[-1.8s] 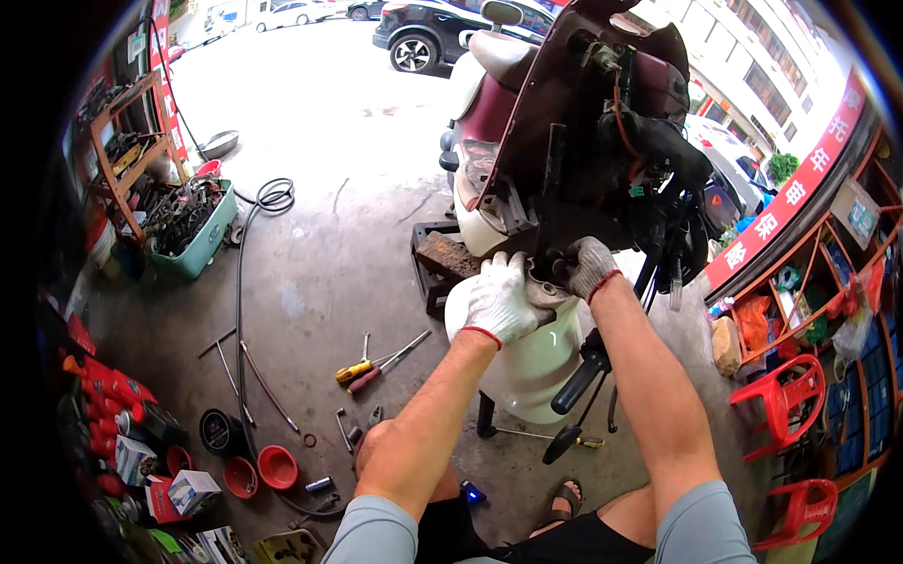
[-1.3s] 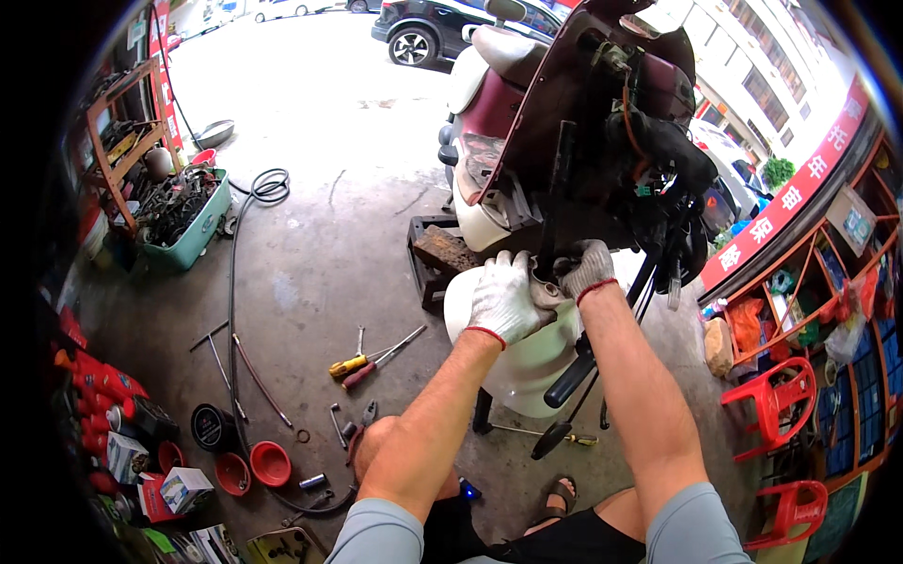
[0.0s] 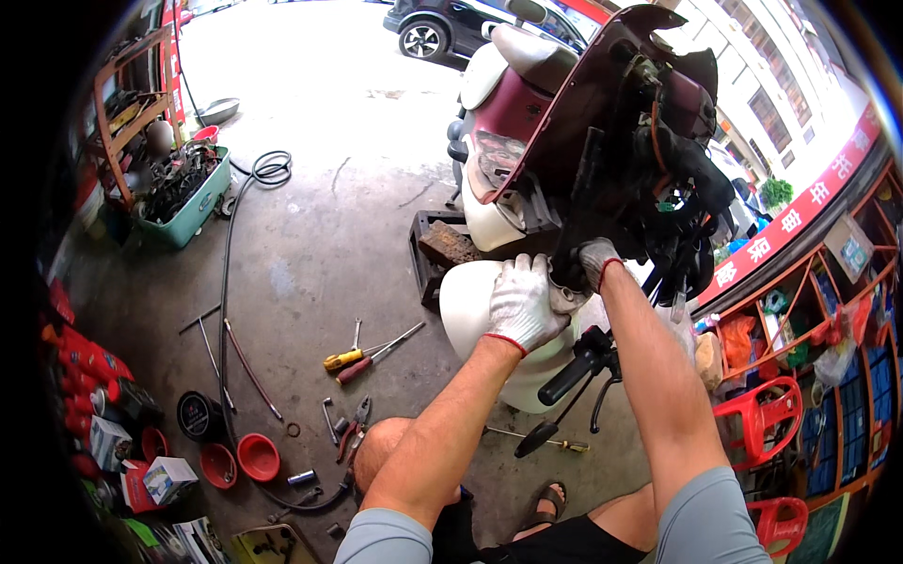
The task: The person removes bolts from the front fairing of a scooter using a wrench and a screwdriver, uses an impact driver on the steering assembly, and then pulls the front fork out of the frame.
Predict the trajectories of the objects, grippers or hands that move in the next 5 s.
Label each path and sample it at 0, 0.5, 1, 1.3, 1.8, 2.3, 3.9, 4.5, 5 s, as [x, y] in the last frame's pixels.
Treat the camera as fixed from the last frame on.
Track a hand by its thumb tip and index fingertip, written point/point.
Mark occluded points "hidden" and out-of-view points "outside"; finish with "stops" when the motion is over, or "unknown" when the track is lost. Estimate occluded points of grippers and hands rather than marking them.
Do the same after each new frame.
white scooter front fender: [505, 333] [503, 321] [503, 319] [500, 315] [521, 325] [516, 311] [584, 293] [618, 270] [603, 305]
left hand: [563, 311]/[540, 261] [562, 312]/[538, 254] [553, 307]/[530, 254] [553, 312]/[530, 254] [512, 281]/[483, 264] [440, 269]/[456, 280] [461, 246]/[499, 243] [469, 223]/[498, 222] [491, 239]/[506, 233]
right hand: [573, 249]/[565, 253] [565, 247]/[566, 248] [553, 238]/[545, 238] [556, 234]/[552, 238] [583, 258]/[588, 259] [605, 230]/[602, 233] [670, 165]/[660, 162] [681, 386]/[672, 373] [508, 402]/[510, 392]

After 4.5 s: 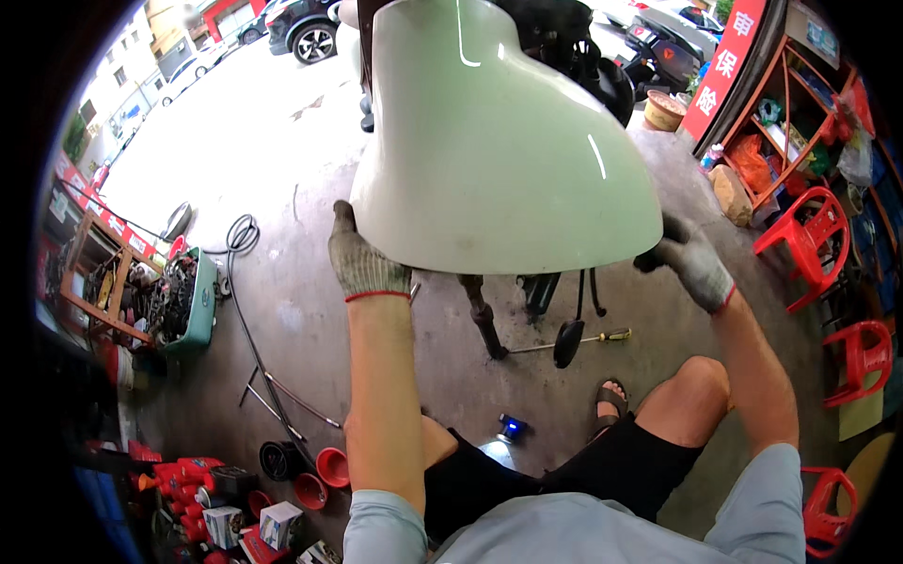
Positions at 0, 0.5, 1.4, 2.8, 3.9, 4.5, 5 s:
white scooter front fender: [494, 155] [497, 198] [525, 205] [387, 85] [446, 129] [466, 153] [477, 187]
front fork with black steering stem: [480, 307] [480, 307] [500, 251] [511, 334] [529, 359] [524, 380] [539, 371]
left hand: [338, 203]/[372, 182] [348, 208]/[371, 190] [342, 262]/[363, 238] [274, 197]/[263, 184] [304, 185]/[305, 179] [323, 203]/[350, 188] [361, 236]/[385, 217]
right hand: [650, 241]/[633, 230] [485, 327]/[491, 316] [518, 222]/[493, 242] [534, 318]/[515, 329] [556, 344]/[537, 358] [551, 364]/[529, 380] [567, 361]/[541, 371]

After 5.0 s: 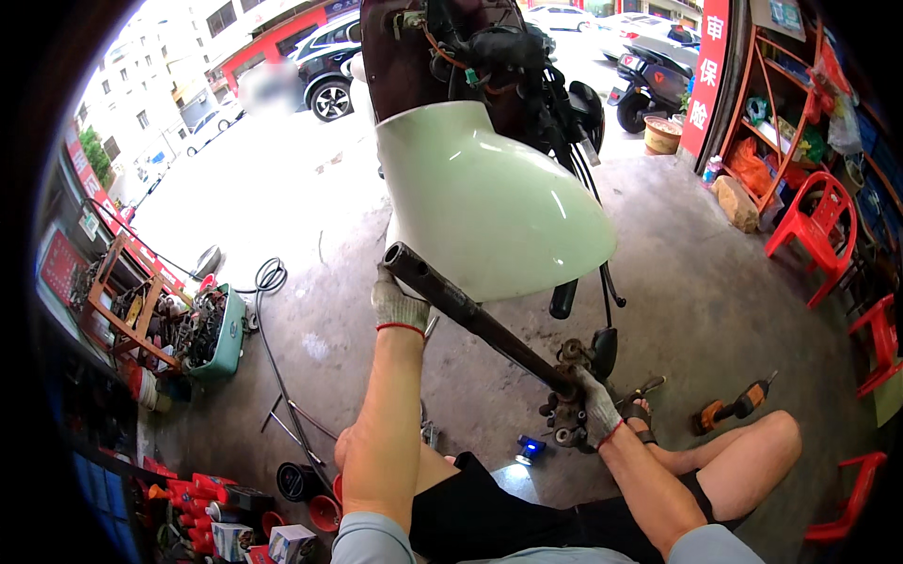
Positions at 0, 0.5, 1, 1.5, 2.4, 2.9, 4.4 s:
white scooter front fender: [483, 209] [464, 221] [498, 221] [478, 222] [509, 181] [490, 190] [474, 232]
front fork with black steering stem: [553, 381] [548, 383] [561, 380] [568, 379] [636, 359] [643, 362] [630, 355]
left hand: [380, 255]/[402, 240] [400, 275]/[406, 263] [477, 287]/[488, 272] [428, 281]/[449, 266] [426, 226]/[445, 212] [382, 213]/[392, 203] [407, 283]/[426, 271]
right hand: [580, 367]/[555, 381] [570, 367]/[546, 388] [582, 369]/[561, 377] [589, 366]/[568, 376] [648, 353]/[625, 369] [654, 345]/[638, 356] [641, 344]/[624, 348]

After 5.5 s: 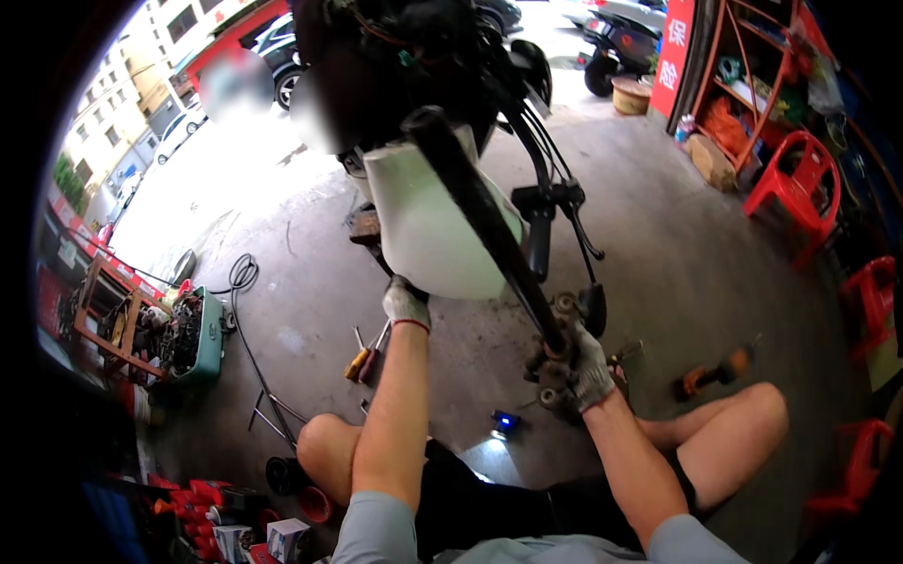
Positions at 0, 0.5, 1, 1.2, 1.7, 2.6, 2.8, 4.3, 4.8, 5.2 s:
front fork with black steering stem: [547, 327] [517, 333] [479, 353] [463, 364] [443, 373] [448, 373] [463, 367] [307, 391] [234, 358] [234, 339]
air blow gun with black hose: hidden hidden hidden hidden hidden hidden hidden hidden [399, 426] [422, 432]
left hand: [400, 270]/[406, 258] [366, 269]/[364, 261] [403, 287]/[414, 280] [375, 304]/[390, 315] [346, 322]/[358, 336] [359, 320]/[366, 328] [387, 314]/[394, 317] [167, 374]/[186, 373] [180, 290]/[185, 303] [201, 272]/[202, 283]
right hand: [580, 318]/[556, 335] [563, 310]/[526, 325] [523, 330]/[488, 350] [508, 342]/[476, 358] [483, 365]/[463, 362] [488, 366]/[483, 357] [509, 350]/[499, 346] [343, 361]/[334, 349] [405, 376]/[408, 378] [421, 425]/[438, 421]

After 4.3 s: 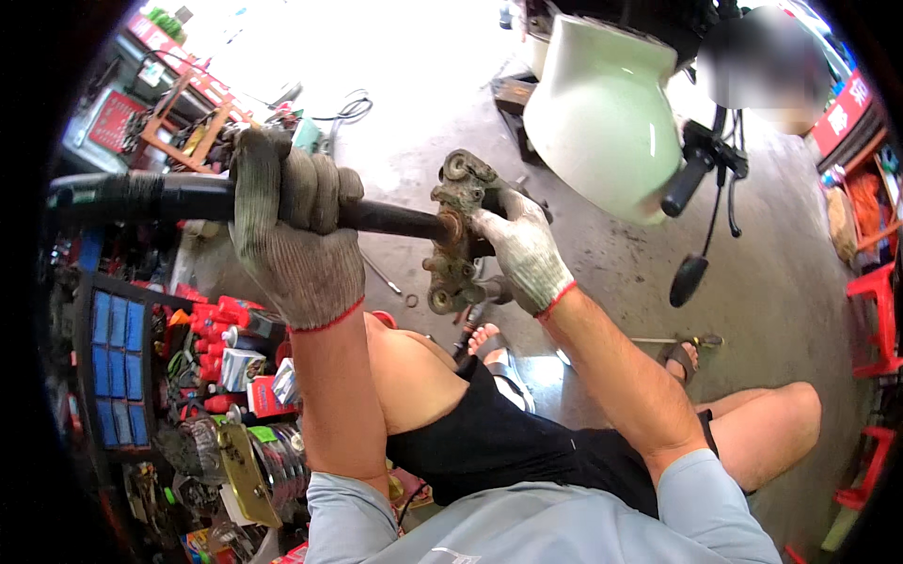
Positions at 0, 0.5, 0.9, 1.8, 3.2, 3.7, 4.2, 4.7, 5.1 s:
front fork with black steering stem: [426, 226] [332, 169] [338, 152] [353, 143] stops
air blow gun with black hose: hidden [472, 304] [484, 319] [483, 313] [480, 144] [472, 146] [444, 176] [429, 165] [421, 162]
left hand: [244, 145]/[274, 148] [291, 82]/[292, 97] [323, 74]/[320, 84] [334, 66]/[335, 60] [358, 68]/[356, 80] [353, 72]/[351, 84] [347, 72]/[345, 87] stops
right hand: [472, 210]/[461, 194] [503, 256]/[503, 260] [486, 312]/[503, 315] [482, 304]/[496, 308] [499, 122]/[485, 121] [461, 167]/[460, 145] [427, 181]/[432, 179] [417, 165]/[430, 168] [411, 166]/[425, 163]

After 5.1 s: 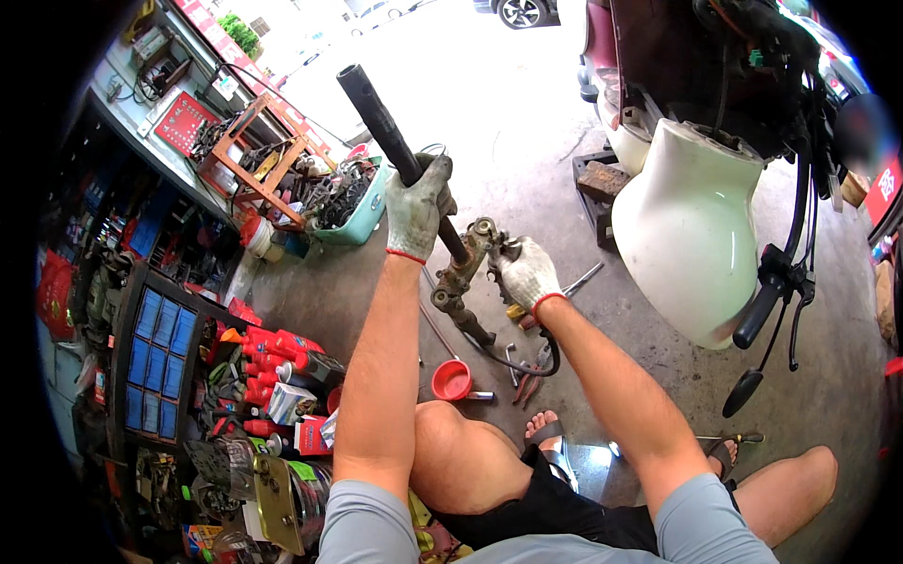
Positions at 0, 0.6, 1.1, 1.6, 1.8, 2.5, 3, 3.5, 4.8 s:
air blow gun with black hose: [511, 254] [515, 249] [500, 251] [492, 253] [511, 262] [476, 298] [486, 279] [507, 262] [504, 257]
right hand: [500, 256]/[513, 252] [501, 253]/[514, 249] [486, 255]/[500, 248] [483, 259]/[500, 249] [500, 269]/[515, 261] [471, 302]/[486, 284] [479, 290]/[490, 273] [494, 267]/[509, 258] [493, 264]/[507, 253]

